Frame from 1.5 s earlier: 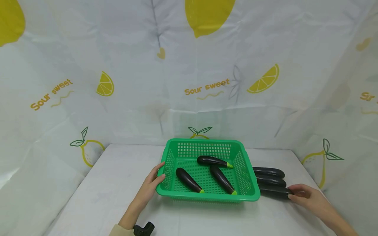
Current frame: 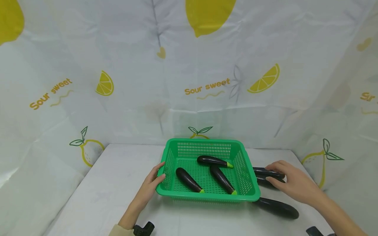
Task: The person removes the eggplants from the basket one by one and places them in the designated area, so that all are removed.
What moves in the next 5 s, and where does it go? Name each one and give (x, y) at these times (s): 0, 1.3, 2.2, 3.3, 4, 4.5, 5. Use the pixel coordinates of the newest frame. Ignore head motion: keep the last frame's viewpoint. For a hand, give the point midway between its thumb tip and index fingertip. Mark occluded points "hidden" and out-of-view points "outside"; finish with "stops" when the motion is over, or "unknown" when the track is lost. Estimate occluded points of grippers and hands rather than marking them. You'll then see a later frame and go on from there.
dark purple eggplant: (222, 179) (222, 179) (222, 179) (222, 179) (225, 180) (226, 180) (217, 170)
right hand: (271, 176) (249, 169) (251, 172) stops

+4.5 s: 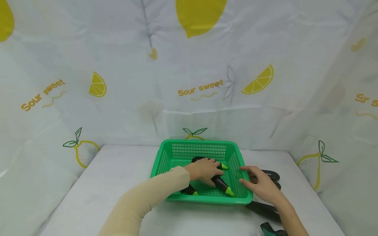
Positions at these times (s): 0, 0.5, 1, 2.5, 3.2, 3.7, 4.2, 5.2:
dark purple eggplant: (219, 182) (210, 172) (194, 161) (138, 152) (142, 165) (143, 167) stops
left hand: (224, 182) (215, 172) (199, 161) (143, 153) (149, 166) (151, 164) (156, 151) (185, 174)

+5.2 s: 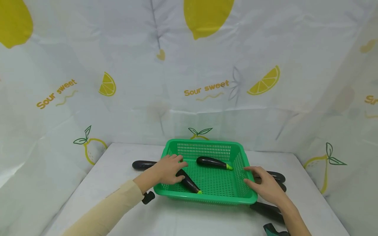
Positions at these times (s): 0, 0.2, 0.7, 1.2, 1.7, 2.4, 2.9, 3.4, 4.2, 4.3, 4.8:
dark purple eggplant: (188, 181) (188, 181) (189, 183) (192, 184) (190, 178) (183, 170) (169, 162) (152, 156) (141, 165) (141, 165) (146, 172)
left hand: (190, 172) (193, 176) (196, 184) (197, 186) (195, 180) (187, 171) (173, 163) (156, 159) (145, 167) (146, 169) (150, 174)

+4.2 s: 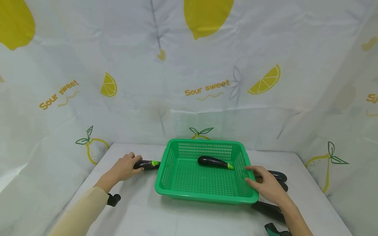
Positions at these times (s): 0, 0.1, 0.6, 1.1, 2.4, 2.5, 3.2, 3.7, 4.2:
dark purple eggplant: (142, 165) (142, 165) (147, 172) stops
left hand: (146, 167) (147, 168) (152, 174) (152, 173) (184, 160) (188, 161) (207, 154) (216, 152) (222, 157)

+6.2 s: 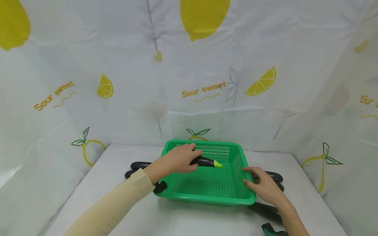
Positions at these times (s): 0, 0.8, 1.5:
dark purple eggplant: (203, 161) (168, 156) (141, 160)
left hand: (204, 162) (169, 157) (143, 162)

